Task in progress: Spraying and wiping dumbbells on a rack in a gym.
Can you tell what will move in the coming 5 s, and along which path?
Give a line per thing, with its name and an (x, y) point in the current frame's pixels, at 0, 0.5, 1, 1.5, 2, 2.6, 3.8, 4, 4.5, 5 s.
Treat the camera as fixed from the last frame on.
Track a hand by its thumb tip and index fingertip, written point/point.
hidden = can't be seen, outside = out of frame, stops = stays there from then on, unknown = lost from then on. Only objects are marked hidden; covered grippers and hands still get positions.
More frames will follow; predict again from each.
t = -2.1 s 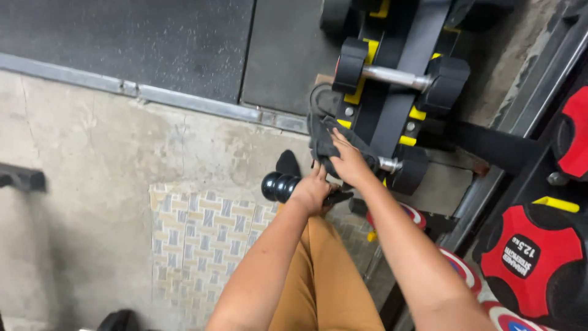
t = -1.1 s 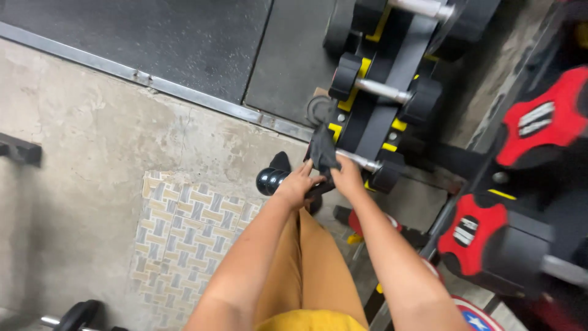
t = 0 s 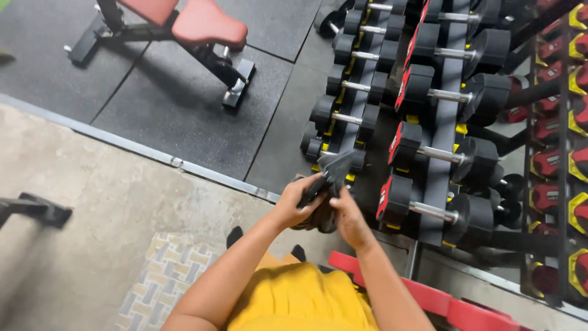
dark grey cleaning cloth: (329, 188) (319, 188) (326, 185) (313, 193) (313, 182) (293, 179) (372, 224) (362, 208) (380, 196) (380, 194)
black spray bottle: (310, 197) (289, 183) (261, 175) (260, 181) (250, 184) (231, 173) (294, 201) (306, 201) (327, 176) (339, 168)
left hand: (322, 197)/(323, 174) (306, 178)/(307, 158) (279, 165)/(279, 148) (280, 170)/(277, 151) (271, 178)/(266, 151) (252, 179)/(249, 135) (309, 201)/(316, 181) (317, 208)/(326, 192) (348, 187)/(349, 173) (358, 179)/(361, 170)
right hand: (334, 200)/(327, 174) (327, 189)/(324, 184) (364, 165)/(356, 163) (343, 181)/(335, 176) (349, 179)/(360, 171) (337, 185)/(337, 174) (404, 222)/(396, 209) (387, 204)/(375, 197) (401, 199)/(397, 192) (395, 197)/(394, 196)

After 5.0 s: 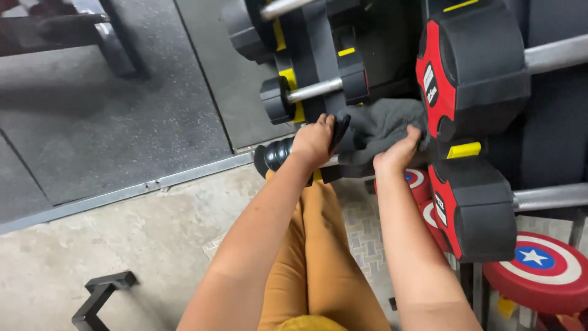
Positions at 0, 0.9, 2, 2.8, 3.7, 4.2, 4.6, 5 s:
dark grey cleaning cloth: (384, 127) (356, 86) (365, 75) (347, 94) (352, 96) (338, 86) (344, 89) (353, 104)
black spray bottle: (292, 151) (278, 144) (294, 139) (259, 147) (251, 154) stops
left hand: (334, 147)/(331, 123) (310, 142)/(307, 112) (331, 128)/(326, 110) (275, 157)/(274, 126) (280, 159)/(280, 133) (281, 156)/(283, 132) stops
right hand: (413, 125)/(410, 112) (325, 79)/(327, 53) (357, 83)/(372, 65) (327, 97)/(327, 69) (325, 70)/(335, 67) (335, 95)/(332, 70) (349, 50)/(347, 55) (348, 109)/(363, 102)

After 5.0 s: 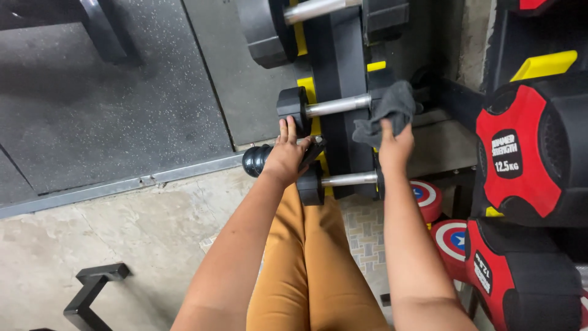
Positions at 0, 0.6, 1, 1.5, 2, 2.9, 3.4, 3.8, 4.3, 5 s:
dark grey cleaning cloth: (388, 114) (377, 102) (369, 95) (374, 116) (348, 163) (293, 121) (303, 113) (305, 124) (336, 133) (322, 168)
black spray bottle: (274, 159) (271, 161) (269, 163) (271, 157) (275, 183) (256, 192) (245, 191) (243, 191) (253, 190) (263, 182)
left hand: (303, 166)/(309, 135) (304, 167)/(310, 137) (302, 172)/(309, 143) (302, 166)/(310, 138) (292, 179)/(283, 155) (269, 196)/(261, 168) (265, 195)/(251, 168) (261, 196)/(248, 168) (271, 198)/(262, 168) (281, 191)/(278, 160)
right hand: (382, 120)/(398, 112) (368, 110)/(373, 75) (366, 70)/(370, 70) (361, 141)/(378, 101) (364, 171)/(366, 155) (276, 133)/(268, 99) (276, 120)/(284, 107) (285, 153)/(288, 141) (342, 137)/(348, 120) (335, 180)/(323, 157)

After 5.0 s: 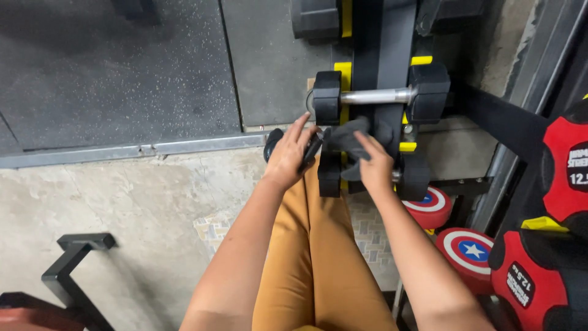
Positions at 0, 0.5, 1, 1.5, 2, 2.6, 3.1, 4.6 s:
dark grey cleaning cloth: (354, 144) (341, 95) (337, 90) (333, 153) (321, 151) (287, 170) (270, 173) (332, 91)
black spray bottle: (294, 150) (294, 158) (287, 157) (284, 172) (284, 190) (265, 222) (251, 223) (270, 183)
small black dumbbell with chrome handle: (378, 96) (378, 96) (378, 96) (378, 96) (365, 94) (368, 105) (374, 108) (369, 96)
left hand: (312, 163)/(316, 127) (320, 168)/(328, 137) (319, 172)/(327, 139) (308, 177)/(320, 155) (306, 206)/(321, 183) (286, 232)/(289, 208) (274, 236)/(278, 206) (285, 196)/(288, 162)
right hand: (365, 159)/(358, 132) (314, 84)/(316, 62) (302, 101)/(305, 74) (331, 151)/(328, 140) (353, 94)/(350, 72) (351, 118)/(354, 111) (358, 116)/(361, 109) (295, 118)/(315, 80)

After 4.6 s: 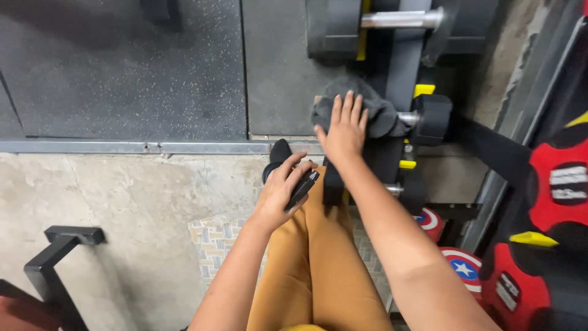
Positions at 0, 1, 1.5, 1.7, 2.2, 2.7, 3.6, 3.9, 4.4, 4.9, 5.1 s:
dark grey cleaning cloth: (354, 109) (347, 118) (393, 157) (454, 134) (426, 104) (435, 100) (432, 113) (426, 125) (282, 319) outside outside
black spray bottle: (292, 184) (291, 173) (320, 174) (330, 164) (334, 151) (322, 150) (317, 162) (298, 202) (255, 328) outside outside
left hand: (303, 198)/(312, 166) (301, 191)/(312, 158) (328, 189)/(344, 158) (337, 178)/(354, 146) (347, 162)/(359, 132) (345, 163)/(356, 134) (343, 175)/(353, 142) (321, 213)/(329, 182) outside/(250, 308) outside outside
right hand: (315, 130)/(339, 97) (321, 139)/(329, 114) (399, 169)/(407, 155) (446, 152)/(470, 143) (403, 92)/(425, 82) (409, 100)/(426, 90) (405, 100)/(413, 93) (389, 146)/(393, 130) (295, 304)/(275, 291) outside outside

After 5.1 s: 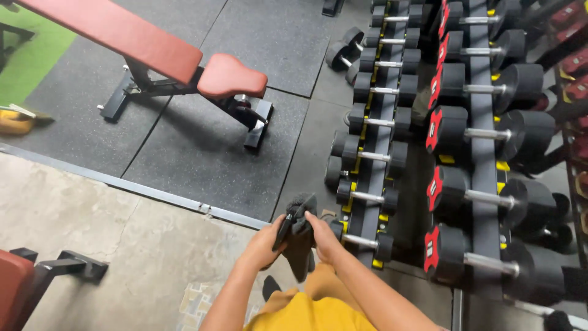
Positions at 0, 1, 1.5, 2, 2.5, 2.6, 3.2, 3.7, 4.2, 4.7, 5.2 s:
dark grey cleaning cloth: (301, 232) (382, 267) (445, 253) (412, 266) (405, 252) (401, 250) (432, 251) (466, 232) (561, 227) (521, 212) (443, 195)
black spray bottle: (278, 237) (348, 267) (373, 279) (361, 287) (360, 256) (359, 251) (368, 247) (409, 244) (428, 236) (421, 233) (404, 239)
left hand: (285, 245)/(283, 213) (351, 280)/(362, 247) (382, 290)/(394, 258) (386, 281)/(392, 262) (372, 272)/(381, 246) (368, 265)/(380, 242) (381, 258)/(391, 232) (413, 259)/(424, 230) (433, 250)/(436, 222) (433, 239)/(427, 218) (412, 250)/(410, 225)
right hand: (309, 215)/(297, 220) (386, 271)/(383, 250) (454, 274)/(456, 248) (418, 267)/(414, 248) (411, 248)/(404, 240) (406, 253)/(404, 244) (444, 264)/(443, 243) (485, 250)/(484, 222) (553, 234)/(580, 216) (522, 216)/(534, 201) (419, 189)/(434, 172)

